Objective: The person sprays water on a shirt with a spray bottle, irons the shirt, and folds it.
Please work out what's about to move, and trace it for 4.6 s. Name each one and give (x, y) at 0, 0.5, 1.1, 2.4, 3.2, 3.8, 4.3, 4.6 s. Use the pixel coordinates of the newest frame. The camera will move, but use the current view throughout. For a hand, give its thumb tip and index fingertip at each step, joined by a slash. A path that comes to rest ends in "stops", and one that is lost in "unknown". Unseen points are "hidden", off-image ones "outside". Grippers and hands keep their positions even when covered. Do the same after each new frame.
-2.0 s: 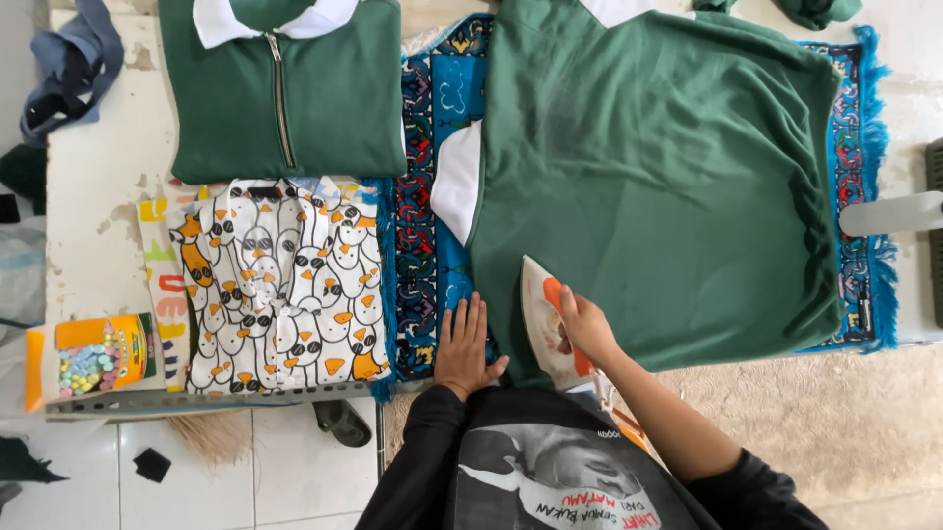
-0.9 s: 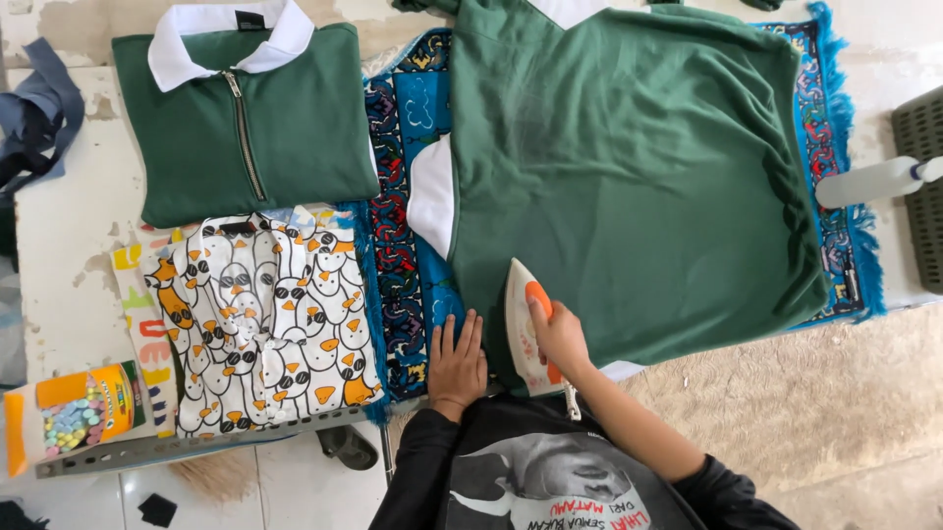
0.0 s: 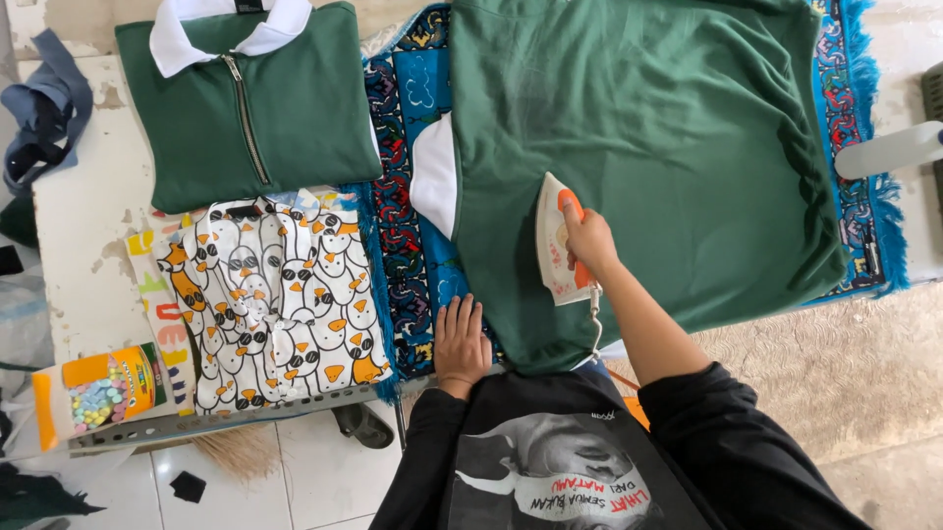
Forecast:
white and orange iron: (563, 241) (549, 278) (538, 299) (531, 322) (532, 305) (527, 318) (560, 259) (537, 297)
left hand: (480, 332)/(481, 302) (488, 333)/(485, 296) (500, 336)/(483, 296) stops
right hand: (560, 205)/(566, 236) (540, 246)/(553, 273) (529, 275)/(549, 293) (522, 298)/(539, 319) (523, 281)/(540, 304) (516, 298)/(538, 316) (546, 231)/(557, 261) (529, 277)/(550, 294)

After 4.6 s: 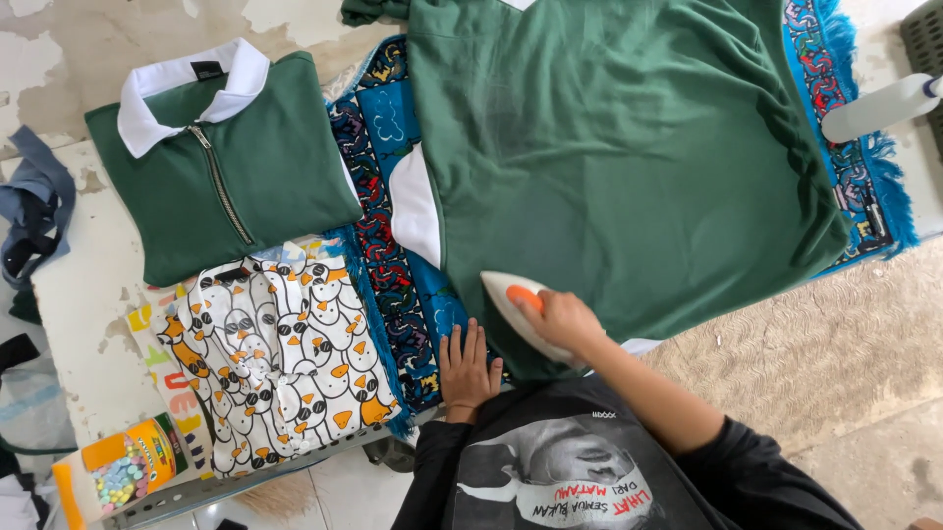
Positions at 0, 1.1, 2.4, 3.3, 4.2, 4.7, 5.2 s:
white and orange iron: (532, 315) (679, 214) (794, 159) (858, 288) outside outside outside
green and white long-sleeved shirt: (613, 162) (613, 162) (613, 162) (616, 171) (644, 157) (623, 168) (631, 162)
left hand: (502, 357)/(483, 324) (505, 349)/(487, 327) (608, 314)/(574, 293) (536, 368)/(523, 387) (585, 386)/(554, 376) (547, 399)/(543, 396) (530, 404)/(534, 401)
right hand: (520, 297)/(545, 309) (684, 176)/(692, 201) (804, 111)/(801, 146) (858, 249)/(874, 295) outside (899, 234)/(899, 236) (866, 221)/(869, 223)

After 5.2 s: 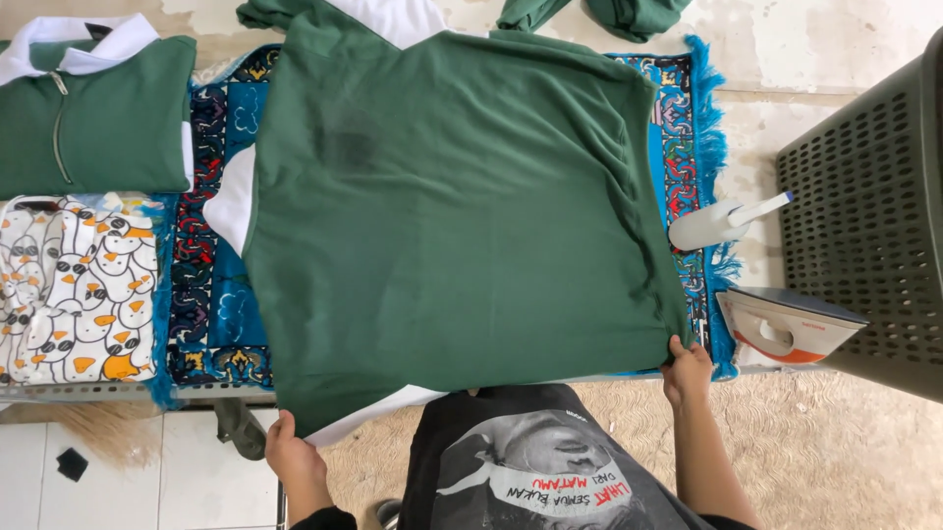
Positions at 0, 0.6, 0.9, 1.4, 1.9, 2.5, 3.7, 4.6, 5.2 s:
green and white long-sleeved shirt: (457, 213) (462, 207) (453, 180) (447, 169) (456, 149) (462, 163) (462, 171) (472, 174) (472, 174)
left hand: (281, 410)/(293, 410) (254, 363)/(261, 369) (237, 256)/(243, 270) (269, 160)/(267, 177) (364, 280)/(295, 266) (332, 319)/(323, 336) (344, 213)/(318, 182) stops
right hand: (673, 335)/(675, 338) (689, 322)/(692, 323) (687, 251)/(687, 235) (656, 188)/(655, 190) (597, 242)/(617, 216) (554, 263)/(555, 254) (356, 196)/(355, 195) (452, 205)/(452, 205) (444, 202)/(446, 199)

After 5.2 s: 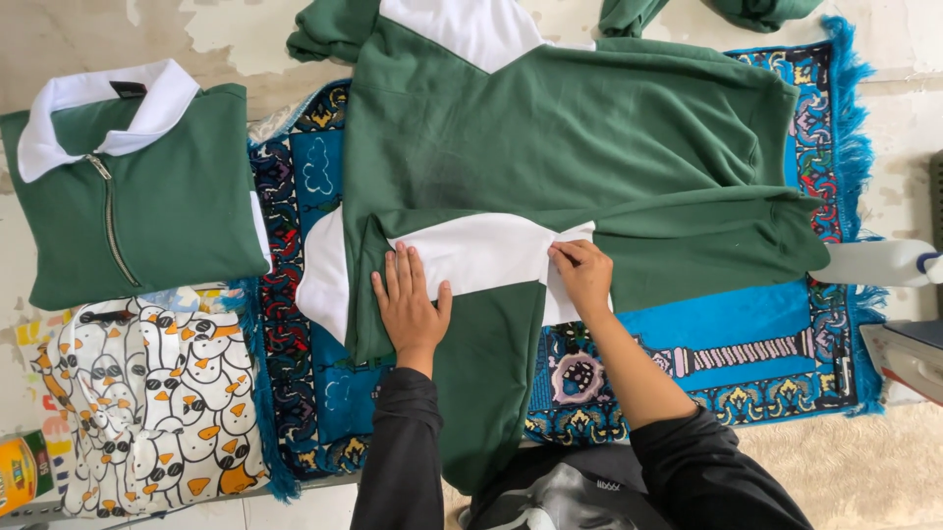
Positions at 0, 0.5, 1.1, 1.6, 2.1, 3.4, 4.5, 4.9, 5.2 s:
left hand: (445, 279)/(413, 246) (445, 279)/(413, 246) (445, 279)/(413, 246) (444, 280)/(415, 246) (559, 278)/(553, 238) (547, 281)/(551, 239) stops
right hand: (552, 247)/(555, 244) (568, 247)/(569, 248) (552, 249)/(554, 248) (577, 254)/(575, 257) (555, 257)/(559, 247) (557, 297)/(559, 288) (568, 297)/(568, 295) (579, 290)/(578, 290) (611, 310)/(611, 307)

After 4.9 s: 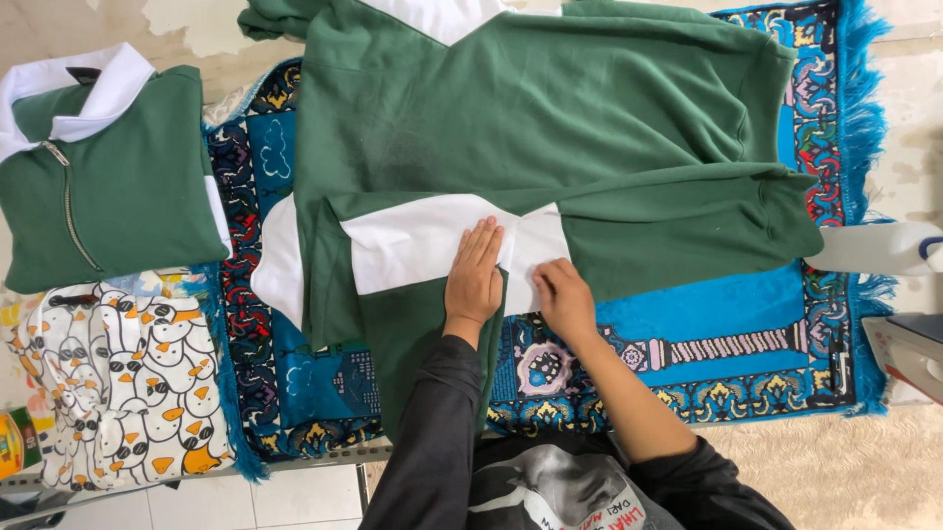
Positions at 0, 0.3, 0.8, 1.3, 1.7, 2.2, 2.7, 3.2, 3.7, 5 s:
left hand: (492, 266)/(503, 225) (494, 266)/(504, 226) (496, 266)/(505, 226) (496, 267)/(505, 227) (495, 267)/(504, 226) (496, 265)/(505, 225) (501, 263)/(511, 225) (498, 265)/(509, 227) (495, 268)/(506, 225) (422, 373)/(427, 375)
right hand: (538, 276)/(537, 276) (573, 297)/(573, 294) (579, 300)/(579, 297) (579, 273)/(579, 272) (596, 267)/(596, 273) (540, 289)/(535, 291) (763, 480)/(751, 481) (802, 472)/(818, 459) (707, 227)/(728, 219) (710, 219)/(735, 175)

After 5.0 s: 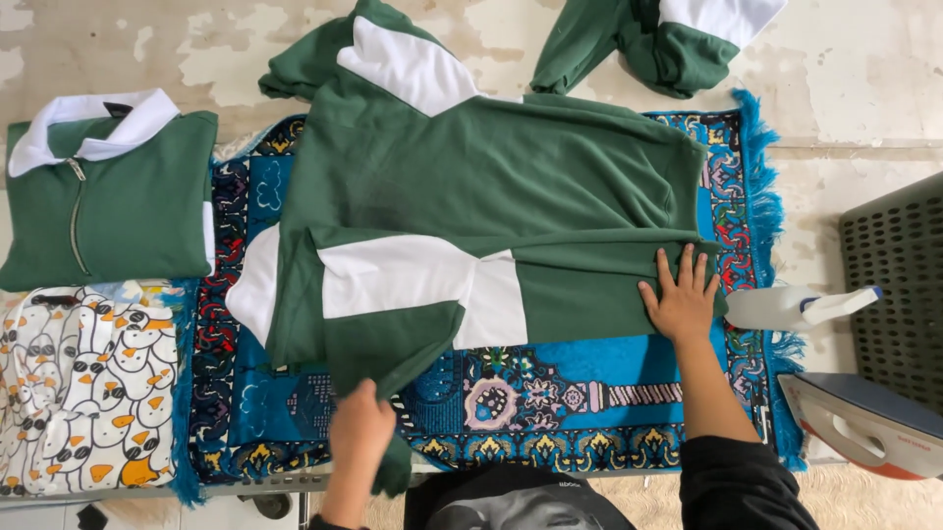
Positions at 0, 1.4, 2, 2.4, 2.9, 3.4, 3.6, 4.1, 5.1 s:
green and white long-sleeved shirt: (486, 224) (459, 286) (452, 325) (458, 310) (463, 318) stops
left hand: (372, 400)/(377, 402) (211, 395)/(192, 407) (417, 414)/(401, 390) (495, 435)/(508, 405) (542, 411)/(546, 370) (526, 417)/(529, 378) (439, 427)/(430, 388) (278, 443)/(234, 439) (284, 427)/(223, 448)
right hand: (641, 281)/(662, 246) (738, 351)/(750, 339) (659, 345)/(694, 319) (654, 299)/(671, 304) (611, 401)/(628, 362) (598, 368)/(610, 331) (595, 368)/(609, 330) (586, 385)/(610, 347) (587, 418)/(604, 378)

